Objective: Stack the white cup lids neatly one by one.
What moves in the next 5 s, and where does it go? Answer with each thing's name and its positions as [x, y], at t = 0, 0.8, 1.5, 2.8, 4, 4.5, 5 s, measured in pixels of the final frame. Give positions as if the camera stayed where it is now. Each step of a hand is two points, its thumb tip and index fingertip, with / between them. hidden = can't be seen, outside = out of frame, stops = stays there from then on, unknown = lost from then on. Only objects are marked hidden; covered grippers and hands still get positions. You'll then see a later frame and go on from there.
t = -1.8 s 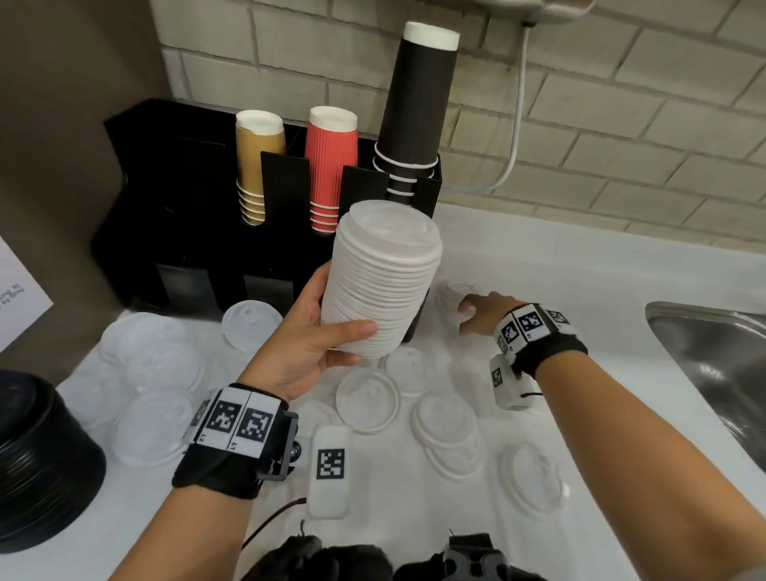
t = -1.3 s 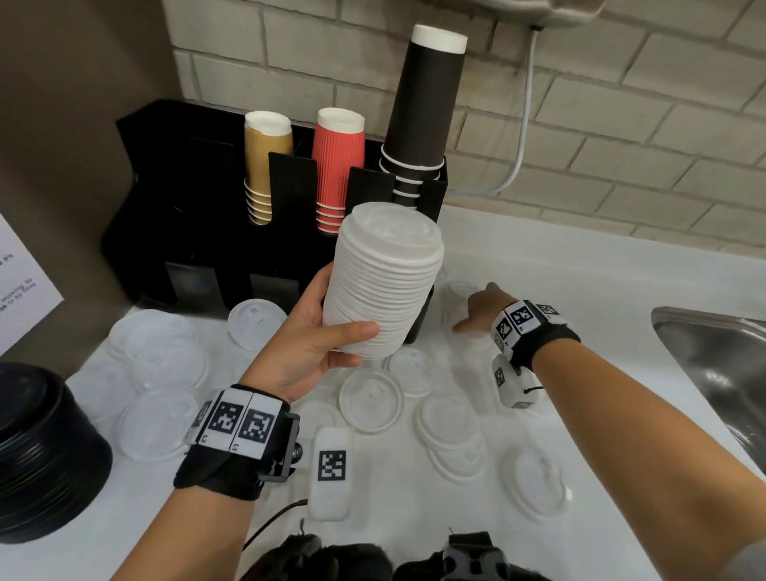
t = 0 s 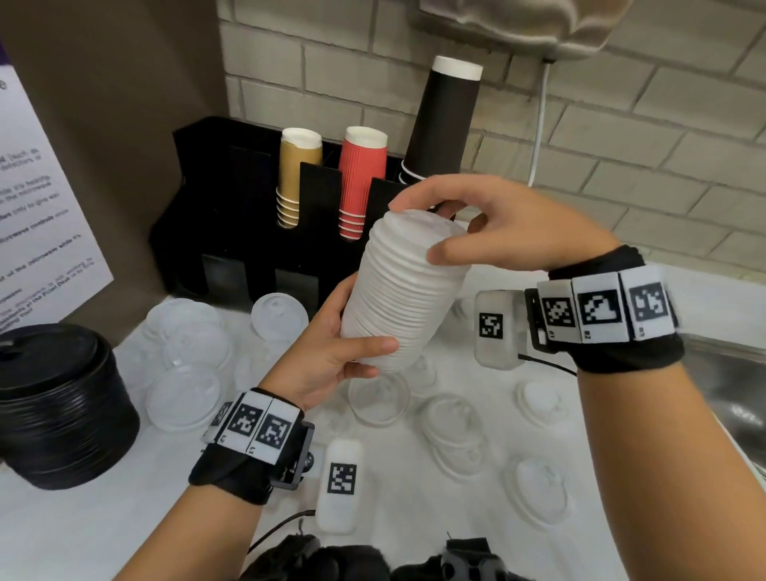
tall stack of white lids: [403, 291] [247, 270] [172, 273] [60, 125] [66, 139] [141, 159] [217, 210]
white cup lid: [421, 234] [302, 213] [244, 210] hidden hidden hidden hidden
left hand: [393, 343]/[381, 272] [282, 324]/[287, 260] [240, 320]/[255, 264] [113, 190]/[97, 130] [107, 205]/[96, 149] [184, 226]/[169, 167] [253, 274]/[229, 210]
right hand: [425, 248]/[393, 207] [280, 252]/[276, 193] [214, 261]/[204, 182] [301, 475]/[229, 447] [258, 387]/[253, 361] [254, 364]/[242, 327] [260, 292]/[277, 229]

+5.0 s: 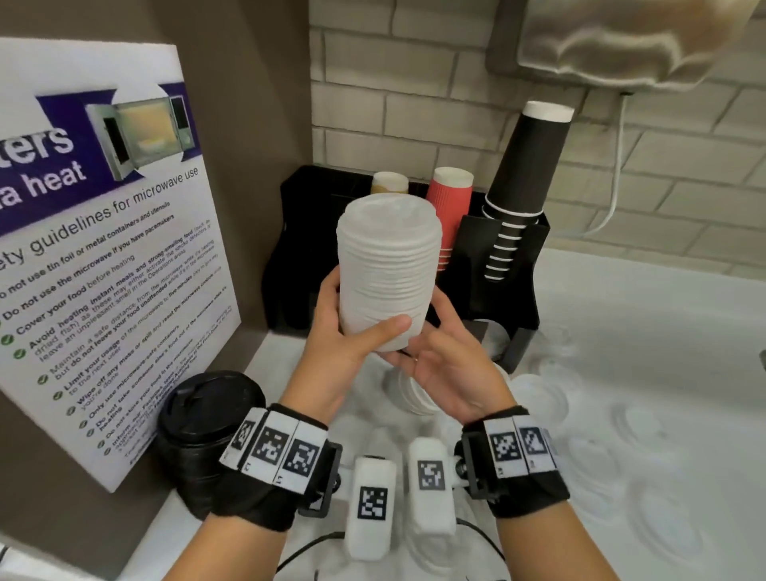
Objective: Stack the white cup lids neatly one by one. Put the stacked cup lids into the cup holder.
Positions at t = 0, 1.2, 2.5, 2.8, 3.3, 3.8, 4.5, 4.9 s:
tall stack of white lids: [387, 271] [292, 379] [261, 366] stops
short stack of white lids: [492, 340] [492, 340] hidden hidden hidden [496, 321] [405, 367] [390, 367]
left hand: [409, 324]/[361, 261] [316, 341]/[304, 350] [366, 307]/[365, 288] [406, 328]/[409, 313] [391, 330]/[395, 314] [409, 342]/[414, 326] [395, 319]/[423, 323] [377, 321]/[410, 329]
right hand: [401, 336]/[404, 275] [312, 416]/[315, 372] [430, 299]/[432, 279] [487, 292]/[486, 287] [446, 332]/[457, 326] [471, 310]/[485, 282] [396, 379]/[408, 320] [392, 383]/[388, 328]

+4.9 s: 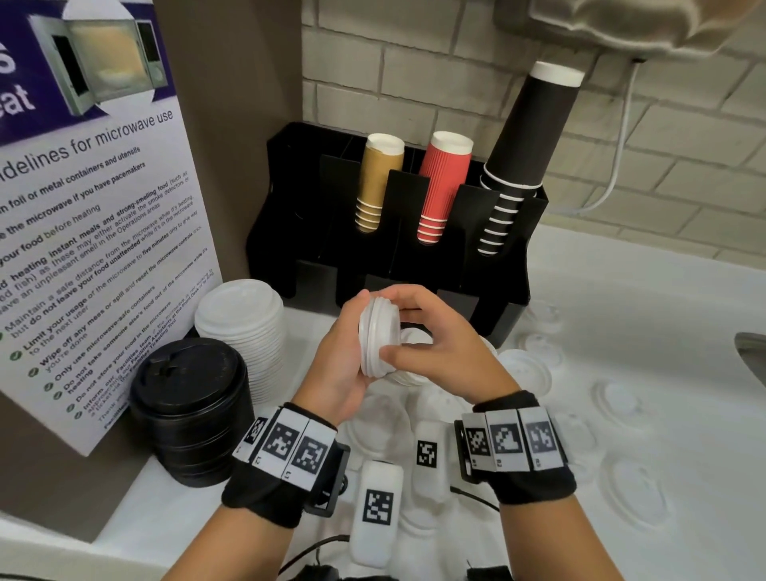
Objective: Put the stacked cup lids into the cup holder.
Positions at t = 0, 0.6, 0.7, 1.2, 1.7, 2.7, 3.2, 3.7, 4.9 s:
short stack of white lids: [379, 337] [355, 330] [356, 329] [363, 337] [365, 335] [361, 337] [376, 330] [365, 327] [371, 318]
white cup lid: hidden [403, 353] [401, 352] [384, 327] [379, 329] hidden hidden hidden hidden
white cup lid: hidden hidden hidden [408, 371] [408, 371] [400, 317] [391, 327] hidden hidden
white cup lid: hidden hidden hidden hidden hidden [404, 363] [399, 357] [395, 353] [385, 315]
left hand: [367, 289]/[401, 299] [348, 291]/[356, 290] [349, 290]/[361, 287] [365, 296]/[389, 287] [376, 296]/[379, 288] [368, 297]/[380, 300] [378, 291]/[389, 289] [362, 292]/[365, 288] [374, 285]/[375, 282]
right hand: [380, 353]/[378, 298] [398, 374]/[402, 321] [399, 371]/[402, 322] [378, 358]/[366, 294] [369, 329]/[368, 287] [403, 333]/[397, 291] [387, 348]/[384, 294] [394, 376]/[389, 325] [387, 312]/[385, 284]

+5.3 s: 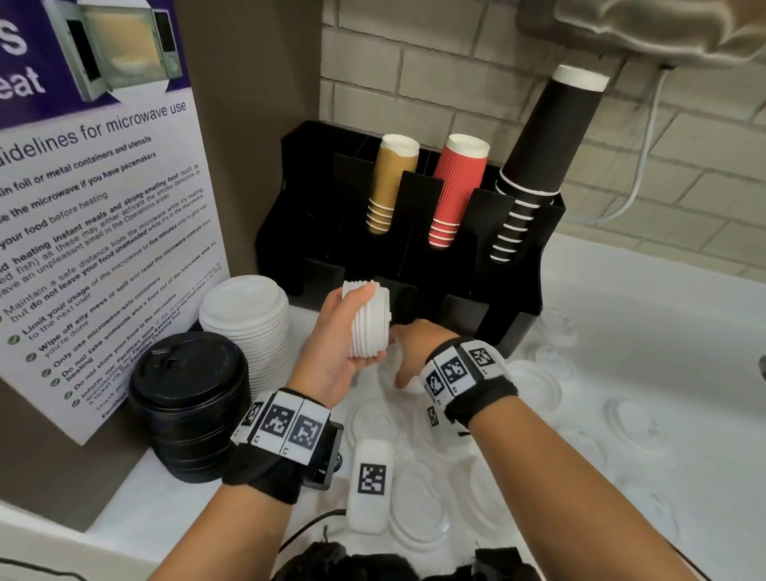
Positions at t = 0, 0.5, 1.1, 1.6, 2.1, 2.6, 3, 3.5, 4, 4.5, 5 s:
short stack of white lids: [369, 320] [379, 319] [394, 326] [359, 316] [355, 320] [381, 343] [379, 343] [362, 351] [351, 352] [354, 356] [371, 359]
white cup lid: [394, 363] [419, 309] [413, 324] hidden hidden hidden hidden hidden hidden hidden hidden
white cup lid: [372, 423] [372, 423] [372, 423] [372, 423] [378, 388] [413, 342] [401, 347] [381, 357] hidden hidden hidden
white cup lid: [419, 504] [419, 504] [419, 504] [419, 504] [419, 504] [419, 504] [419, 504] [419, 504] [419, 504] [407, 497] [420, 364]
left hand: [368, 292]/[372, 284] [388, 285]/[386, 285] [395, 294]/[399, 289] [364, 294]/[354, 279] [360, 296]/[353, 277] [393, 317]/[387, 298] [392, 321]/[385, 301] [369, 323]/[376, 307] [361, 330]/[367, 311] [359, 340]/[361, 314] [375, 349]/[385, 315]
right hand: [397, 387]/[390, 343] [413, 313]/[416, 282] [411, 344]/[412, 291] [377, 389]/[387, 344] [381, 417]/[373, 355] [415, 373]/[412, 307] [399, 375]/[408, 310] [377, 388]/[383, 321] [372, 399]/[392, 323] [419, 545]/[385, 460] [411, 400]/[422, 334]

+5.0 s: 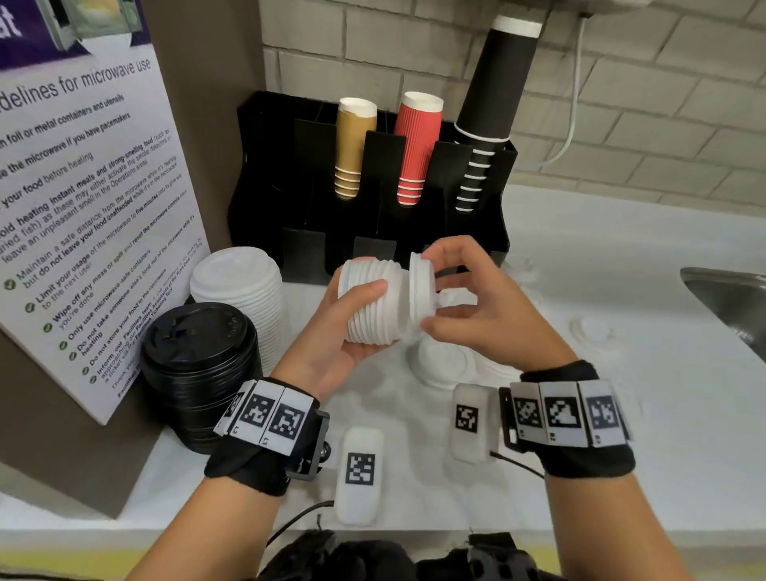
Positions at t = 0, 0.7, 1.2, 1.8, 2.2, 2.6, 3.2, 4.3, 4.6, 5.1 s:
short stack of white lids: [373, 301] [383, 299] [375, 291] [357, 282] [370, 314] [372, 332] [372, 334] [360, 305] [377, 312] [408, 303]
white cup lid: [444, 361] [444, 361] [430, 357] [445, 291] [320, 214] [211, 246] [220, 271] hidden hidden hidden
white cup lid: hidden hidden hidden [435, 357] [435, 357] [435, 357] [435, 357] [433, 357] [438, 302] [432, 299]
left hand: [379, 287]/[379, 261] [388, 283]/[385, 261] [381, 278]/[370, 257] [367, 263]/[351, 249] [376, 287]/[370, 288] [364, 302]/[370, 298] [359, 303]/[369, 298] [360, 282]/[356, 276] [381, 289]/[375, 281] [409, 278]/[405, 275]
right hand: [420, 325]/[421, 264] [400, 329]/[407, 269] [435, 389]/[420, 331] [440, 327]/[435, 260] [327, 228]/[314, 188] [204, 258]/[196, 241] [240, 300]/[224, 265] [435, 380]/[412, 337] [436, 315]/[429, 279] [432, 316]/[429, 266]

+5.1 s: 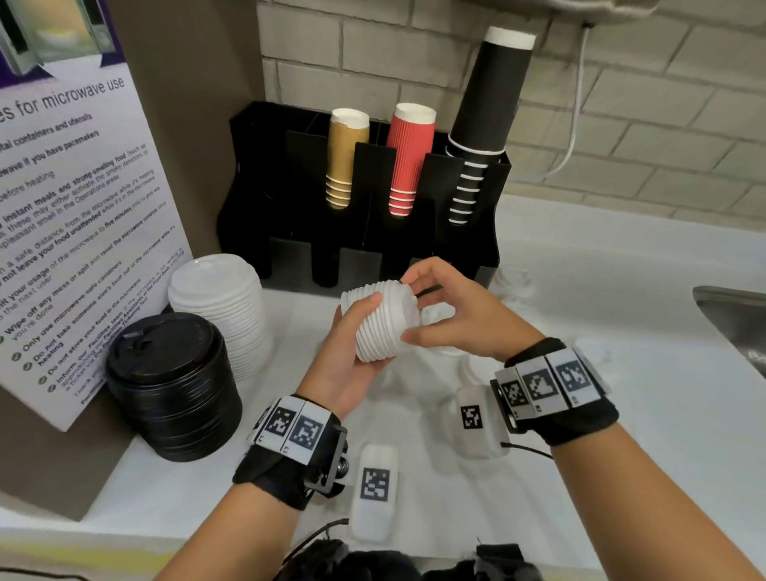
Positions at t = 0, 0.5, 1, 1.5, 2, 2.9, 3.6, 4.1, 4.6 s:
short stack of white lids: [381, 320] [394, 364] [395, 370] [398, 371] [394, 375] [402, 367] [408, 369] [406, 369] [399, 370]
white cup lid: [464, 419] [464, 419] [467, 413] [468, 410] [412, 354] [404, 353] hidden hidden hidden
white cup lid: hidden hidden hidden hidden [467, 423] [467, 423] [465, 423] [480, 380] [418, 343]
left hand: [381, 295]/[384, 289] [399, 338]/[386, 335] [410, 377]/[389, 321] [399, 402]/[395, 341] [403, 405]/[395, 339] [407, 413]/[400, 328] [413, 399]/[414, 325] [414, 391]/[405, 336] [409, 394]/[399, 333]
right hand: [403, 334]/[402, 283] [402, 354]/[395, 328] [456, 429]/[436, 379] [469, 446]/[444, 390] [407, 376]/[397, 329] [421, 372]/[421, 343] [478, 457]/[455, 395] [476, 404]/[463, 355] [408, 358]/[405, 318]

